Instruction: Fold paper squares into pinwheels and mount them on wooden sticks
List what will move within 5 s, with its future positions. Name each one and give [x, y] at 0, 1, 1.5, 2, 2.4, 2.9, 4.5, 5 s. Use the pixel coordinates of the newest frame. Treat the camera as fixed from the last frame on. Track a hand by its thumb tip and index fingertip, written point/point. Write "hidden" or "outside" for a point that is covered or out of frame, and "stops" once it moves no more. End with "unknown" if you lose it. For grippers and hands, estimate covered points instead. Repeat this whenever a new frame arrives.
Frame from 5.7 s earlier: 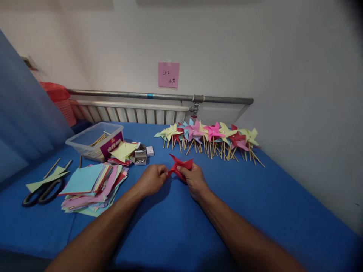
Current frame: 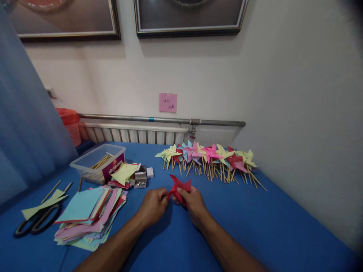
red paper pinwheel on a wooden stick: [179, 189] [179, 189] [179, 190] [179, 189] [179, 189] [181, 188] [180, 175] [178, 171]
left hand: [166, 198]/[168, 203] [166, 198]/[168, 204] [165, 198]/[167, 204] [166, 198]/[168, 204] [167, 199]/[168, 204] [174, 203]/[167, 206] [180, 199]/[173, 203] [176, 199]/[173, 202]

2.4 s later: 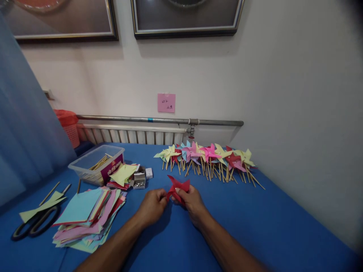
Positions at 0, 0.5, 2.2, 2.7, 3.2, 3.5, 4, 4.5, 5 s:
red paper pinwheel on a wooden stick: [178, 189] [179, 188] [179, 175] [177, 171] [171, 175] [168, 177] [166, 179] [171, 175] [170, 176]
left hand: [166, 199]/[166, 204] [173, 203]/[166, 206] [179, 199]/[172, 203] [174, 199]/[171, 202] [169, 189]/[164, 196] [166, 189]/[160, 195] [156, 177]/[154, 182] [169, 187]/[165, 193] [166, 188]/[161, 194]

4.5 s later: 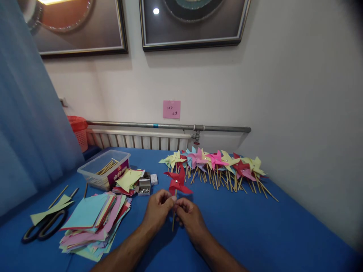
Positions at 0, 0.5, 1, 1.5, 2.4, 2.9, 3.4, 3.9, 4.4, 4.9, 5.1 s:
red paper pinwheel on a wooden stick: [177, 183] [176, 183] [168, 188] [177, 183] [174, 184] stops
left hand: [174, 195]/[171, 202] [171, 196]/[166, 202] [156, 180]/[154, 182] [173, 196]/[168, 203] [160, 183]/[159, 186] [170, 193]/[170, 188] [170, 194]/[171, 190] stops
right hand: [171, 202]/[175, 209] [171, 204]/[174, 210] [167, 212]/[170, 215] [171, 202]/[175, 208] [169, 205]/[172, 211] stops

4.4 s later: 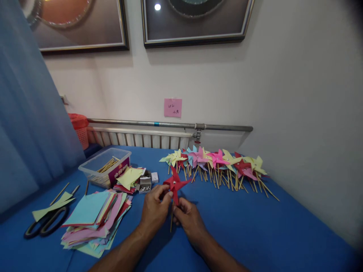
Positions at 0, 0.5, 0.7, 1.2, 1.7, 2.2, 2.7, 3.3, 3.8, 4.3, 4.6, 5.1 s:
left hand: [170, 192]/[172, 190] [170, 192]/[173, 190] [170, 192]/[173, 190] [168, 190]/[170, 192] [172, 194]/[174, 189] [172, 194]/[175, 193] [174, 195]/[170, 203] [160, 182]/[158, 189] [157, 181]/[155, 180] [171, 193]/[172, 187] stops

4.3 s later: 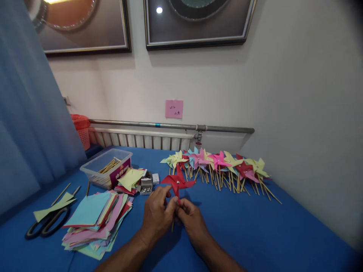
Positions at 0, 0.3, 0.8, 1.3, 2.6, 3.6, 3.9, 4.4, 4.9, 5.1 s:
red paper pinwheel on a wooden stick: [178, 183] [178, 184] [179, 183] [177, 184] [181, 180] [186, 177] [185, 177] [181, 174] [186, 171] [185, 171]
left hand: [172, 195]/[174, 189] [173, 196]/[174, 189] [173, 196]/[174, 192] [174, 197]/[175, 191] [181, 205]/[185, 203] [176, 206]/[178, 209] [180, 213]/[177, 219] [179, 208]/[175, 217] [177, 208]/[177, 217] [178, 207]/[179, 217]
right hand: [172, 202]/[176, 211] [172, 203]/[176, 210] [173, 202]/[176, 208] [172, 202]/[173, 207] [176, 201]/[179, 207] [180, 196]/[181, 200] [180, 197]/[181, 200] [178, 204]/[179, 207] stops

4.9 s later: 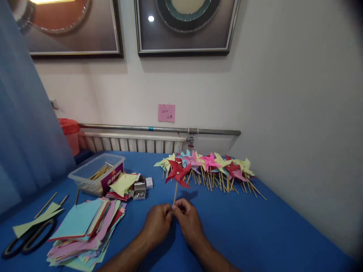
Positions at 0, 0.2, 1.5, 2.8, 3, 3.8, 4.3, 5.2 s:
red paper pinwheel on a wooden stick: [178, 174] [178, 173] [201, 158] stops
left hand: [171, 210]/[171, 220] [171, 210]/[172, 219] [173, 217]/[176, 222] [161, 201]/[162, 208] [161, 200]/[161, 207] [159, 198]/[160, 204] [146, 186]/[145, 195] [118, 187]/[120, 192]
right hand: [174, 205]/[174, 210] [174, 204]/[174, 210] [204, 179]/[202, 183] [150, 232]/[157, 235] [146, 241]/[155, 245] [158, 227]/[164, 235] [160, 219]/[169, 231] [160, 220]/[169, 231]

